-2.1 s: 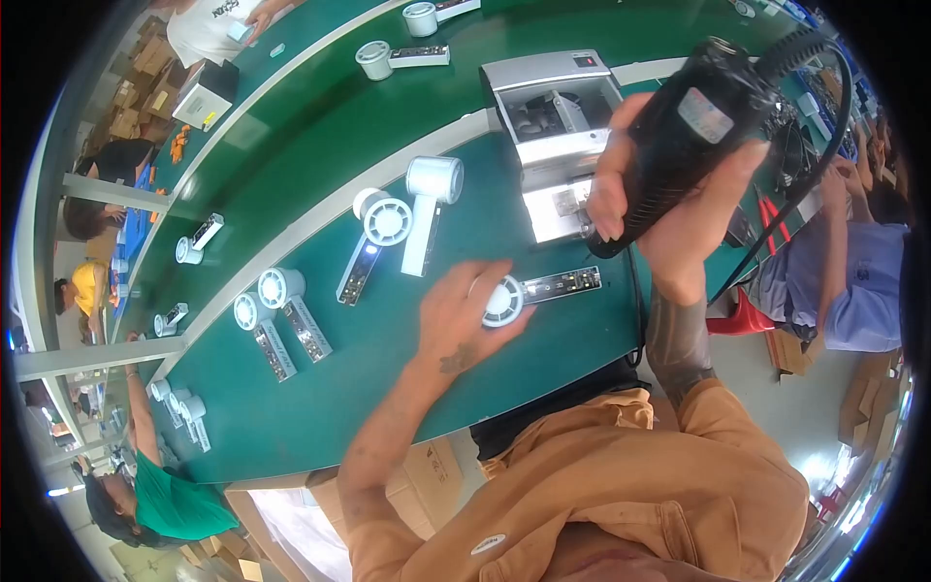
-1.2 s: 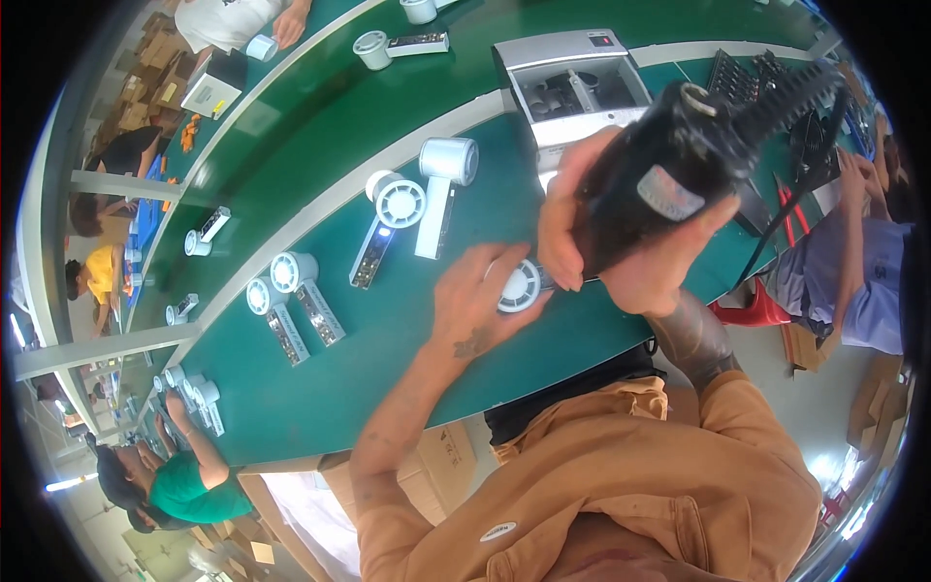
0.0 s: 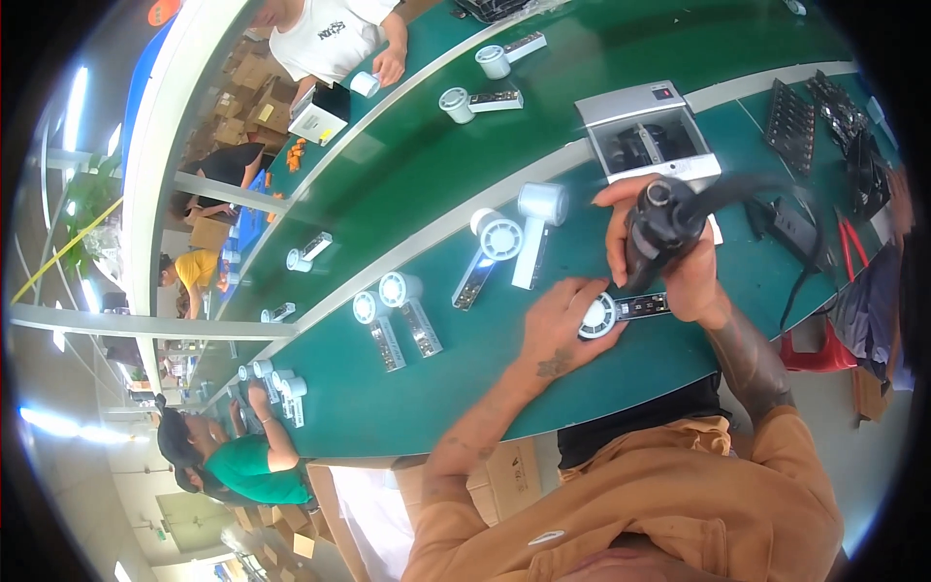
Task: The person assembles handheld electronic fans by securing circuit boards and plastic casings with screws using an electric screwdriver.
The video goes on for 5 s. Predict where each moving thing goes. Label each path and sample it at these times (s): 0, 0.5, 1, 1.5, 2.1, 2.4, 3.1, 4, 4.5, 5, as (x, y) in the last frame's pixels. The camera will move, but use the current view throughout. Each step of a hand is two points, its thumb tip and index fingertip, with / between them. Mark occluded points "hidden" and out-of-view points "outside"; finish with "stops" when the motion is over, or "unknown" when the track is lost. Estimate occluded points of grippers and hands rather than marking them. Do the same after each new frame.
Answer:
black electric screwdriver: (659, 230) (671, 225) (670, 226) (669, 224) (677, 224) (698, 226) (713, 226) (709, 238) (716, 240) (720, 237)
pale blue handheld fan with open handle: (620, 310) (618, 311) (616, 317) (586, 357) (449, 199) (442, 180) (407, 213) stops
left hand: (618, 322)/(605, 283) (616, 324)/(604, 284) (612, 330)/(602, 290) (587, 366)/(567, 324) (445, 209)/(422, 192) (444, 197)/(417, 177) outside (348, 561)/(360, 531) (521, 475)/(476, 443) (546, 474)/(483, 451)
right hand: (730, 248)/(603, 199) (737, 240)/(617, 205) (739, 238)/(617, 207) (734, 240)/(608, 211) (728, 226)/(620, 204) (762, 236)/(645, 204) (787, 242)/(671, 207) (803, 250)/(693, 210) (805, 254)/(698, 213) (815, 254)/(706, 206)

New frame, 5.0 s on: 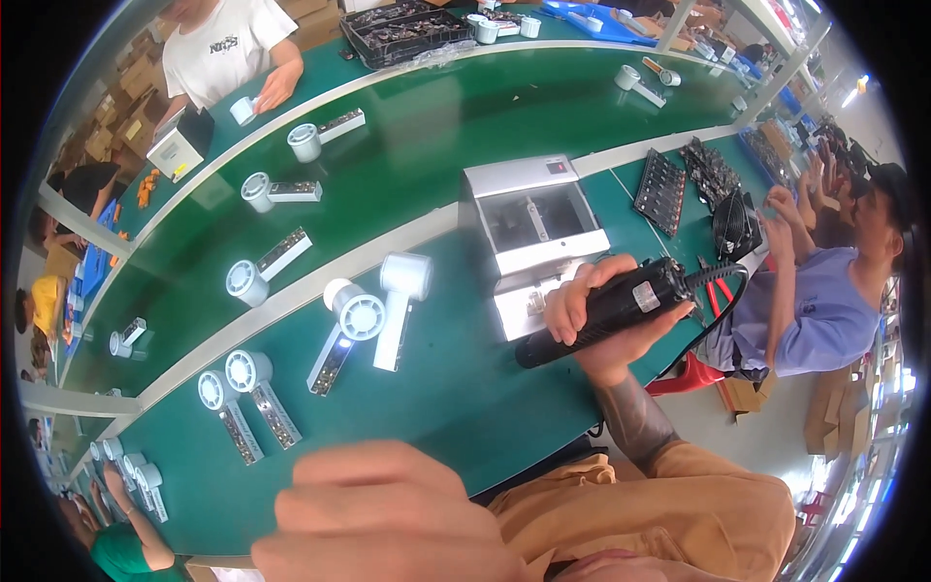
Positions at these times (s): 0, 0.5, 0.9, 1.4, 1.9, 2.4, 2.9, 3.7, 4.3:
black electric screwdriver: (611, 307) (606, 313) (601, 303) (556, 319) (539, 331) (543, 308) (582, 306) (633, 202) (610, 230)
pale blue handheld fan with open handle: (278, 192) (278, 192) (278, 192) (278, 192) (389, 170) (457, 331) (487, 403) (485, 372) (481, 373)
left hand: outside (300, 539)/(276, 481) (206, 437)/(249, 405) (252, 235)/(238, 168) (240, 231)/(225, 204) (317, 353)/(299, 303) (448, 409)/(438, 380) (480, 387)/(499, 374) (483, 388)/(499, 377)
right hand: (705, 311)/(599, 279) (703, 315)/(601, 285) (649, 327)/(553, 270) (552, 368)/(510, 299) (524, 390)/(499, 307) (526, 353)/(509, 272) (572, 347)/(535, 285) (645, 242)/(574, 217) (621, 257)/(553, 256)

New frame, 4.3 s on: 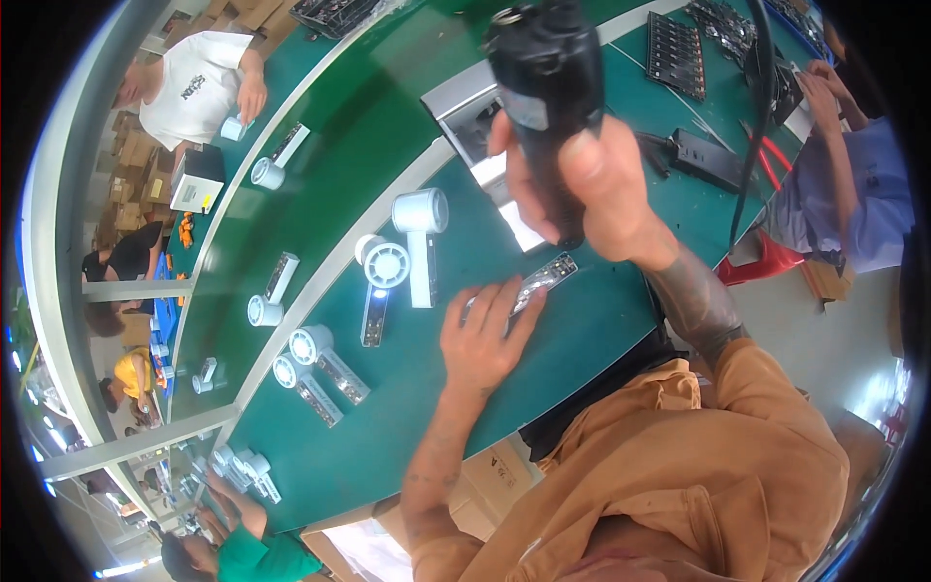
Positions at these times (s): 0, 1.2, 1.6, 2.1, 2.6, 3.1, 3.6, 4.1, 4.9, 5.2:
black electric screwdriver: (550, 109) (552, 135) (551, 137) (647, 109) (596, 71) (633, 121) (567, 139) (571, 142) (661, 210) (674, 230)
left hand: (524, 306)/(536, 292) (527, 311)/(534, 292) (526, 311)/(532, 293) (521, 299)/(530, 286) (503, 305)/(488, 275) (503, 308)/(491, 276) (506, 313)/(502, 289) stops
right hand: (557, 138)/(507, 159) (589, 192)/(498, 169) (565, 188)/(506, 171) (726, 107)/(568, 115) (648, 118)/(511, 71) (723, 126)/(530, 102) (619, 135)/(497, 146) (616, 129)/(504, 152) (737, 283)/(583, 199) (735, 295)/(587, 222)

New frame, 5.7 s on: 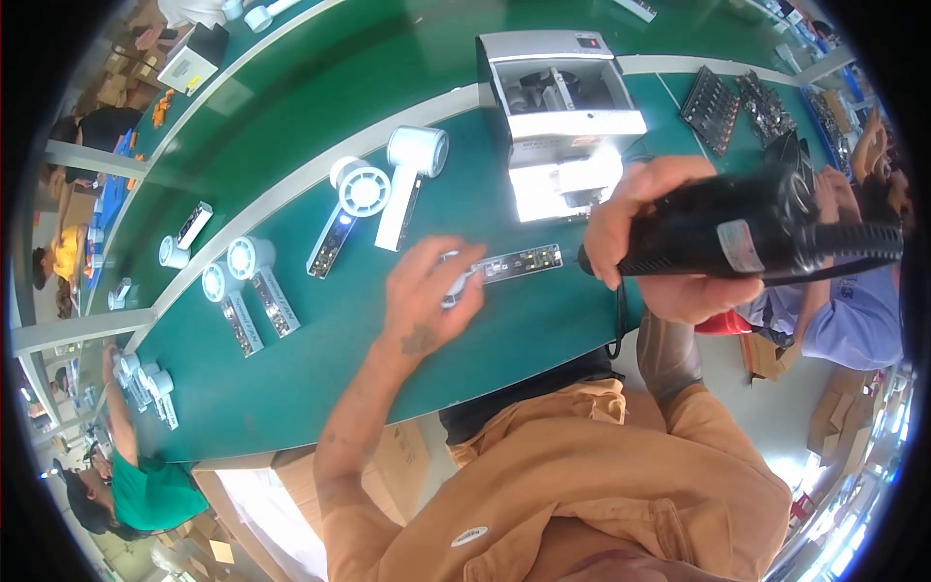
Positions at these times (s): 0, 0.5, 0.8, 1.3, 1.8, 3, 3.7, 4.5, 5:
black electric screwdriver: (698, 230) (717, 123) (705, 106) (644, 113) (687, 115) (640, 159) (636, 203) (658, 153) (755, 202)
pale blue handheld fan with open handle: (496, 269) (496, 267) (497, 270) (497, 269) (492, 276) (511, 280) (496, 284) (512, 278) (511, 280)
left hand: (472, 273)/(479, 252) (474, 272)/(479, 251) (477, 276)/(478, 253) (477, 279)/(478, 255) (480, 299)/(474, 238) (496, 301)/(494, 246) stops
right hand: (760, 336)/(626, 164) (822, 196)/(630, 52) (778, 139)/(624, 82) (705, 97)/(569, 92) (771, 123)/(636, 54) (743, 186)/(564, 106) (689, 307)/(523, 195) (751, 185)/(581, 113) (841, 299)/(791, 140)

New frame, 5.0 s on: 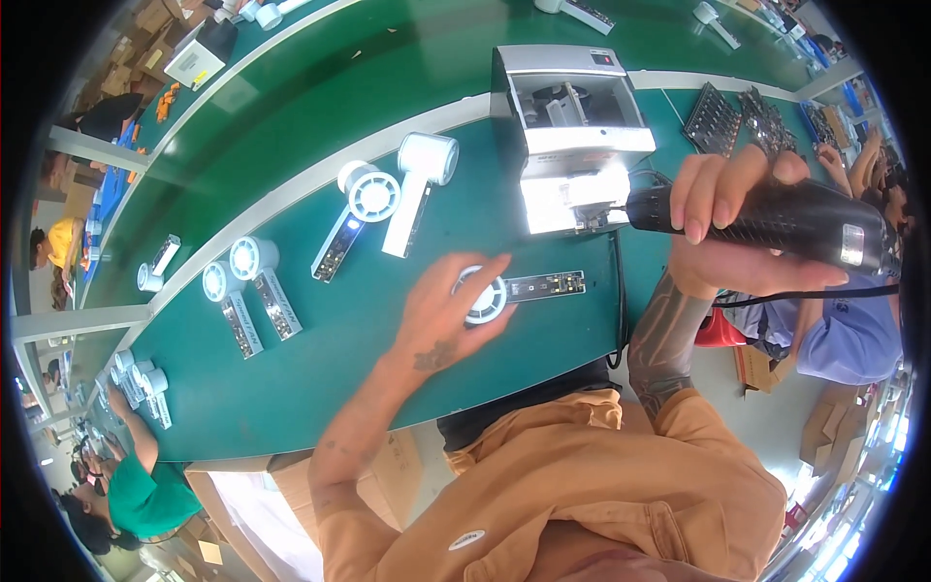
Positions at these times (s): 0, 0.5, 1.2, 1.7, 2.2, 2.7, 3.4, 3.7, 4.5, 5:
black electric screwdriver: (756, 218) (729, 156) (680, 155) (668, 165) (639, 201) (684, 231) (659, 240) (664, 250) (671, 257) (672, 258)
right hand: (836, 309)/(793, 161) (797, 247)/(648, 99) (750, 172)/(627, 118) (742, 186)/(616, 126) (690, 249)/(582, 174) (759, 272)/(685, 177) (699, 225)/(664, 210) (704, 245)/(675, 218) (717, 262)/(697, 230) (718, 264)/(695, 229)

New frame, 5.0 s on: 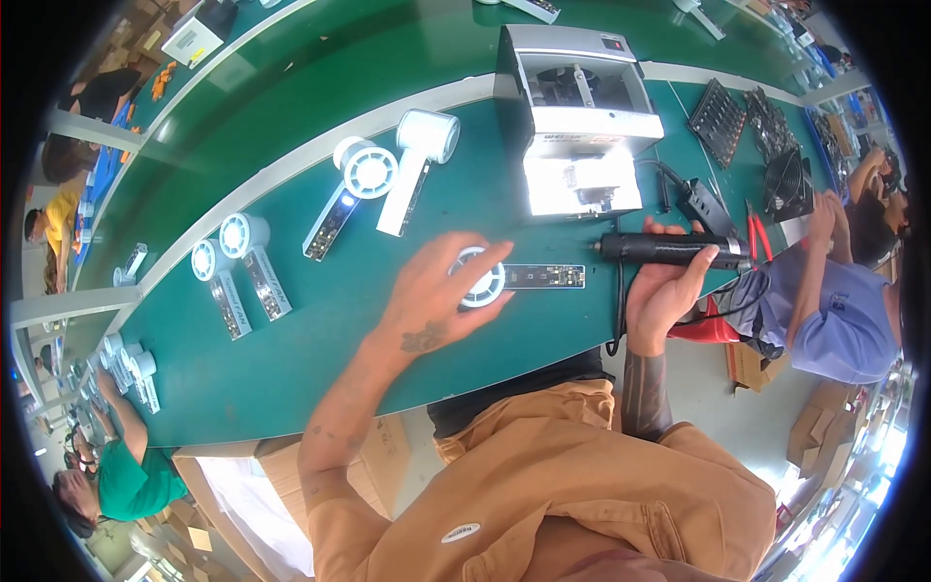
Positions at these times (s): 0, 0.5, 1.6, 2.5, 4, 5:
black electric screwdriver: (672, 249) (671, 250) (786, 188) (669, 174) (644, 187) (650, 314)
right hand: (719, 258)/(696, 222) (721, 253)/(691, 220) (857, 249)/(804, 111) (748, 251)/(590, 96) (727, 244)/(572, 122) (646, 444)/(562, 255)

